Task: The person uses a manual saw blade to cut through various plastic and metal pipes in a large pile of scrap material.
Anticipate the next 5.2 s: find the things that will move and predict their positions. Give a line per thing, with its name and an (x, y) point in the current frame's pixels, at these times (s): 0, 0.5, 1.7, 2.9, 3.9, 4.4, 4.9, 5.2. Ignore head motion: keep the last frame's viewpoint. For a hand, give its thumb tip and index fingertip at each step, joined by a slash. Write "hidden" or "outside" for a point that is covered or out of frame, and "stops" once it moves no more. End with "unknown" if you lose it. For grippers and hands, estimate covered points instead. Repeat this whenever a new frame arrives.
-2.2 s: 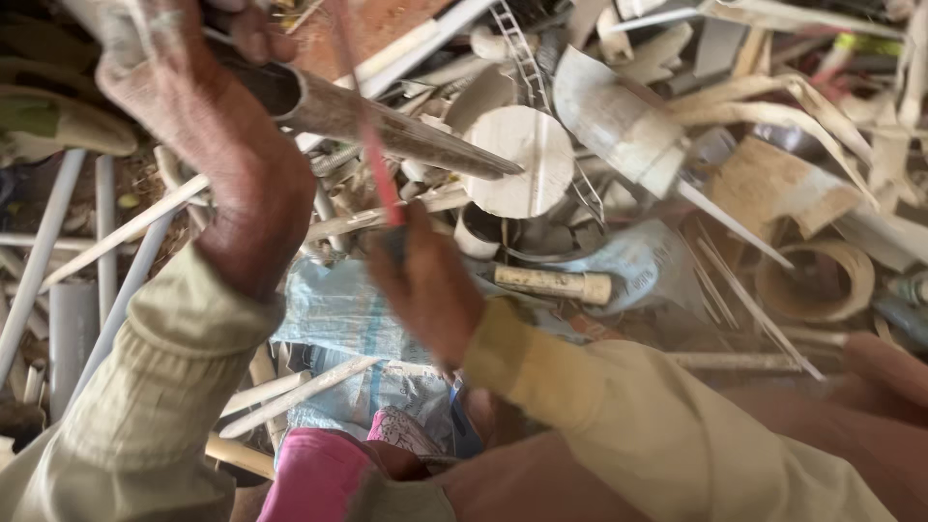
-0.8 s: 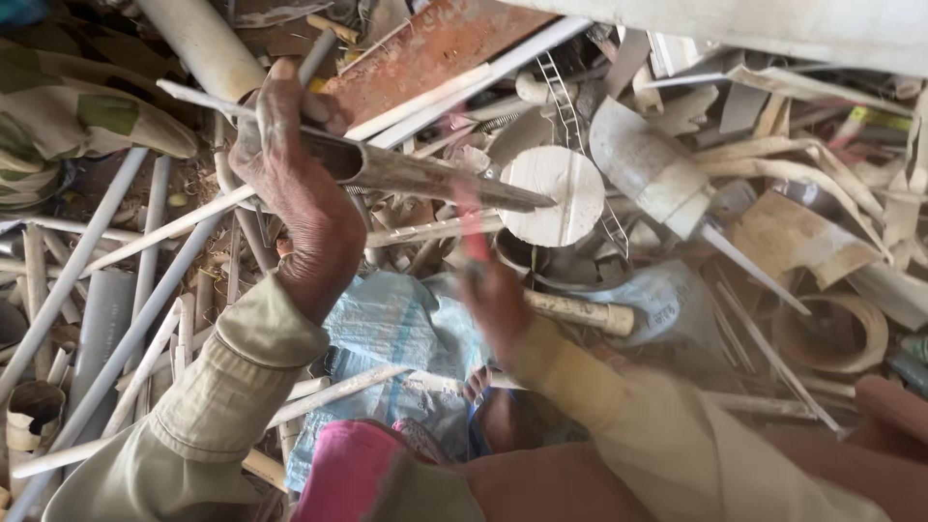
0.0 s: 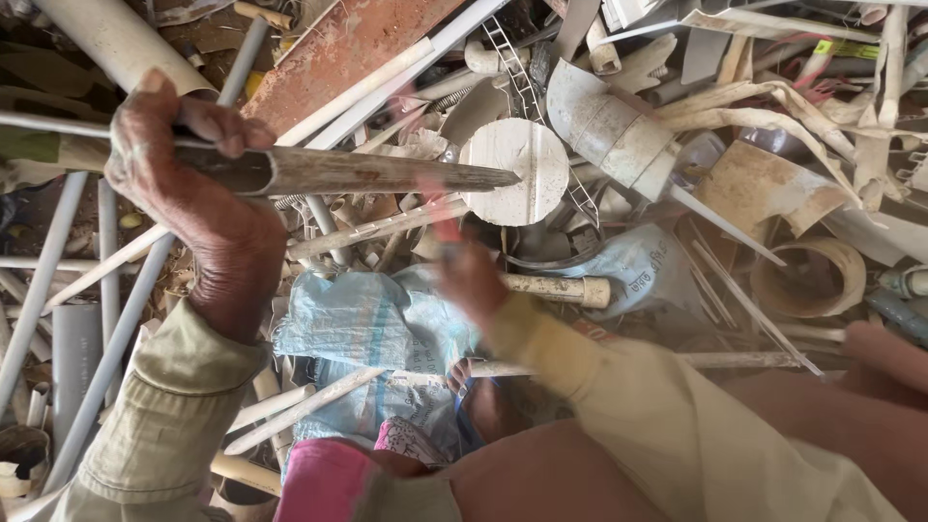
tapered grey pipe piece: (273, 170) (276, 150) (303, 122) (346, 97) (359, 139) (302, 130) (298, 158) (317, 175)
red hacksaw blade: (435, 200) (510, 213) (502, 203) (433, 180) (513, 188) (388, 153) (382, 165) (407, 200)
left hand: (156, 94)/(191, 119) (115, 62)/(175, 79) (155, 20)/(219, 60) outside (318, 42)/(357, 5) outside/(228, 20) (194, 62)/(241, 16) (214, 52)/(282, 49)
right hand: (421, 270)/(434, 258) (484, 236)/(487, 250) (458, 236)/(463, 238) (420, 239)/(429, 228) (489, 242)/(505, 247) (419, 267)/(422, 272) (422, 279)/(431, 275) (422, 284)/(432, 290)

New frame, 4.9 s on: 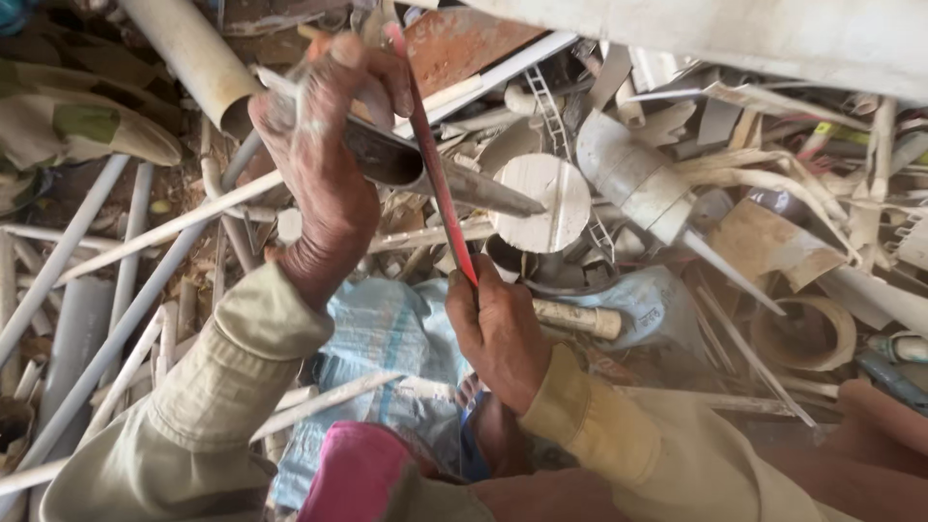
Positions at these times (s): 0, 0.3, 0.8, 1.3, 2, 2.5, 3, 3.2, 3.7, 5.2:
tapered grey pipe piece: (406, 164) (414, 181) (433, 167) (441, 152) (446, 154) (383, 131) (408, 153) (391, 145) (385, 178) (417, 154)
red hacksaw blade: (439, 186) (456, 219) (523, 208) (506, 194) (499, 185) (470, 194) (456, 170) (520, 238) (531, 246) (496, 165)
left hand: (359, 79)/(383, 50) (370, 74)/(406, 78) (399, 78)/(415, 36) (377, 19)/(426, 12) (355, 20)/(434, 7) outside/(338, 71) (316, 17)/(381, 84) (296, 22)/(349, 76) (283, 50)/(321, 121) (375, 18)/(386, 69)
right hand: (460, 292)/(466, 290) (458, 296)/(465, 304) (513, 271)/(510, 266) (496, 277)/(487, 294) (474, 275)/(465, 293) (474, 277)/(470, 295) (474, 285)/(476, 303) (500, 274)/(504, 308) (510, 281)/(514, 305) (493, 261)/(496, 292)

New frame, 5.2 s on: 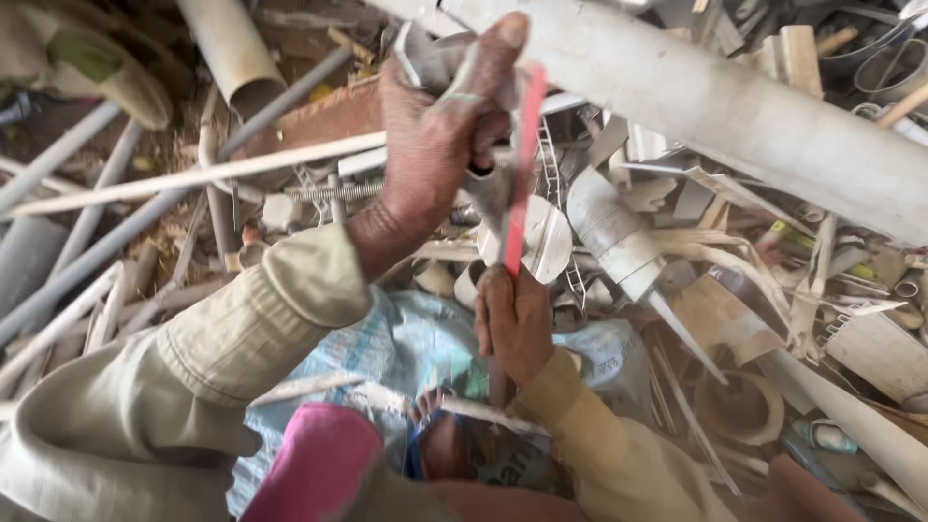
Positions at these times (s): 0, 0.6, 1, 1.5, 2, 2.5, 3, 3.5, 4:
tapered grey pipe piece: (486, 177) (438, 169) (461, 173) (463, 161) (435, 177) (466, 177) (430, 157) (434, 161) (448, 152)
red hacksaw blade: (519, 203) (538, 276) (539, 281) (537, 273) (498, 286) (511, 277) (505, 222) (496, 181) (505, 186)
left hand: (490, 53)/(478, 97) (453, 40)/(437, 103) (490, 67)/(458, 123) (463, 28)/(457, 99) (400, 0)/(430, 52) outside/(527, 61) outside/(438, 29) outside/(442, 54) outside/(447, 44)
right hand: (498, 291)/(492, 321) (522, 298)/(518, 319) (516, 301)/(514, 318) (512, 298)/(509, 317) (480, 318)/(476, 348) (494, 302)/(490, 329) (490, 287)/(482, 308) (478, 285)/(475, 314) (482, 282)/(477, 299)

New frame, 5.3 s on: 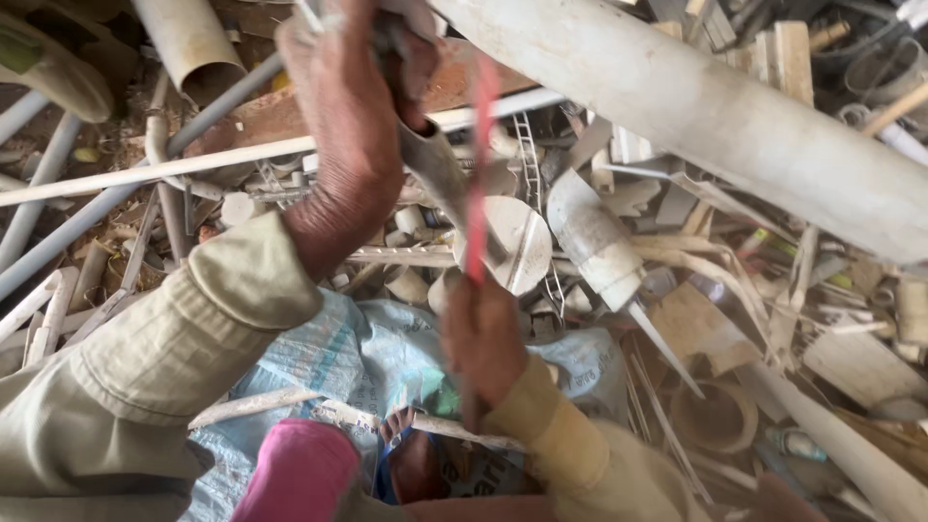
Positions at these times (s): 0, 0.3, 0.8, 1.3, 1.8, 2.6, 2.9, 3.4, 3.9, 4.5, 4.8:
tapered grey pipe piece: (423, 145) (394, 142) (403, 150) (428, 149) (457, 145) (442, 155) (452, 155) (446, 160) (443, 173) (449, 152) (437, 156)
red hacksaw blade: (477, 210) (488, 256) (499, 264) (502, 237) (504, 228) (510, 268) (484, 179) (492, 192) (483, 208) (487, 178) (507, 252)
left hand: outside/(423, 57) outside/(378, 47) outside/(370, 55) outside/(406, 51) outside/(443, 44) outside/(436, 69) outside/(444, 45) outside/(439, 64) outside/(441, 79) outside/(426, 69) outside/(412, 54)
right hand: (460, 298)/(449, 324) (455, 304)/(453, 328) (472, 296)/(468, 324) (472, 281)/(469, 306) (467, 283)/(462, 310) (481, 297)/(474, 318) (452, 275)/(445, 304) (456, 265)/(444, 303) (443, 285)/(428, 313) (461, 276)/(454, 293) (478, 286)/(477, 310)

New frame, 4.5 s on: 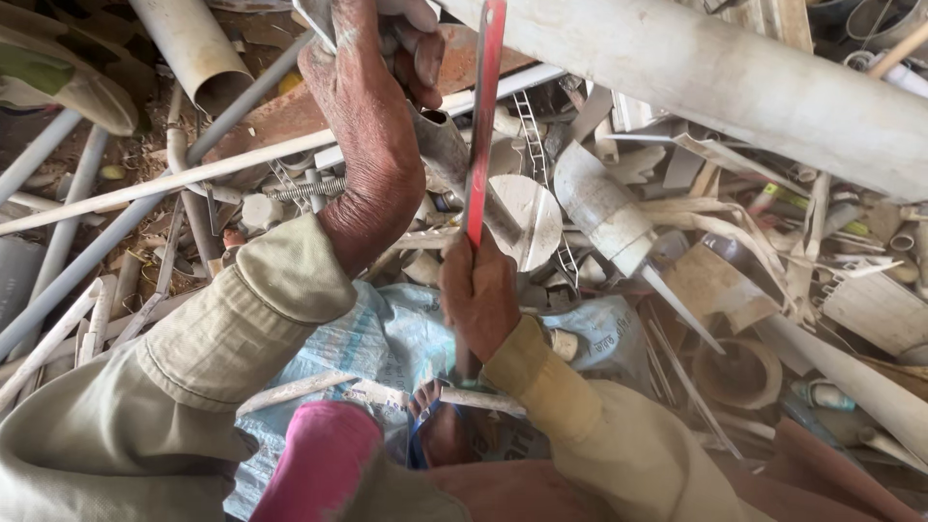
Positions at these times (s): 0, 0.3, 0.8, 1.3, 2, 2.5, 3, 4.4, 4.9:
tapered grey pipe piece: (435, 130) (423, 136) (452, 132) (420, 130) (457, 144) (548, 195) (545, 161) (428, 142) (422, 183)
red hacksaw blade: (480, 160) (508, 234) (502, 197) (499, 203) (520, 206) (571, 225) (591, 149) (521, 209) (528, 244)
left hand: outside/(406, 51) outside/(391, 36) outside/(435, 24) outside/(398, 25) (449, 5)/(485, 1) (634, 99)/(642, 95) (602, 28)/(559, 38) (421, 111)/(397, 123) (428, 169)/(412, 157)
right hand: (462, 259)/(457, 277) (481, 270)/(482, 294) (470, 258)/(465, 294) (482, 261)/(480, 289) (493, 263)/(486, 287) (542, 249)/(527, 268) (542, 235)/(514, 261) (502, 267)/(500, 288) (501, 280)/(494, 302)

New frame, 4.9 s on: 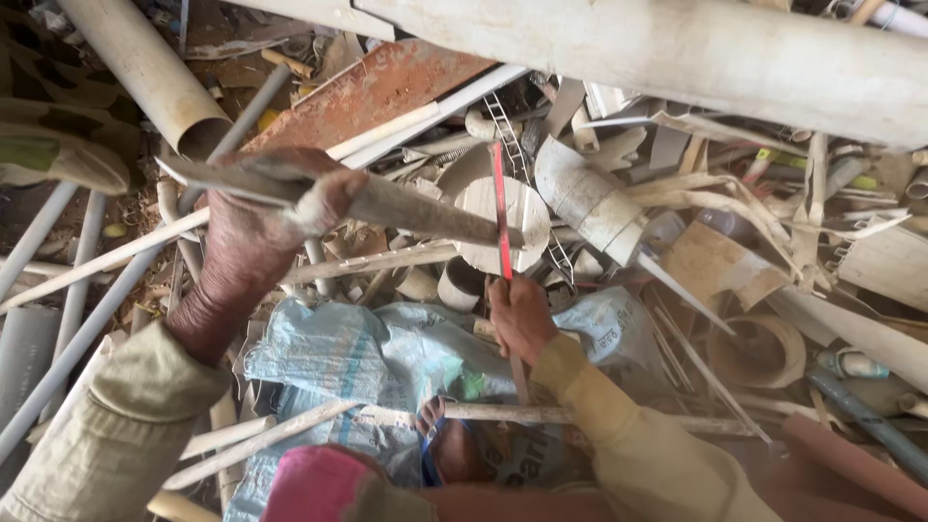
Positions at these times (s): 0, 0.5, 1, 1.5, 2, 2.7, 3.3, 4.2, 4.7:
tapered grey pipe piece: (362, 197) (352, 182) (355, 175) (353, 177) (338, 203) (369, 210) (348, 207) (259, 228) (248, 237)
red hacksaw blade: (503, 235) (517, 245) (502, 218) (471, 218) (426, 223) (481, 200) (497, 216) (413, 199) (480, 206)
left hand: (363, 182)/(349, 171) (328, 152)/(318, 152) (350, 165)/(345, 144) (336, 165)/(342, 155) (319, 195)/(314, 173) (351, 192)/(363, 187) (347, 190)/(361, 195) (230, 241)/(248, 255) (235, 223)/(245, 237)
right hand: (481, 276)/(478, 299) (500, 273)/(494, 291) (483, 270)/(482, 295) (464, 271)/(468, 305) (435, 289)/(440, 301) (482, 245)/(486, 274) (480, 243)/(483, 283) (438, 258)/(448, 272) (490, 245)/(499, 278)

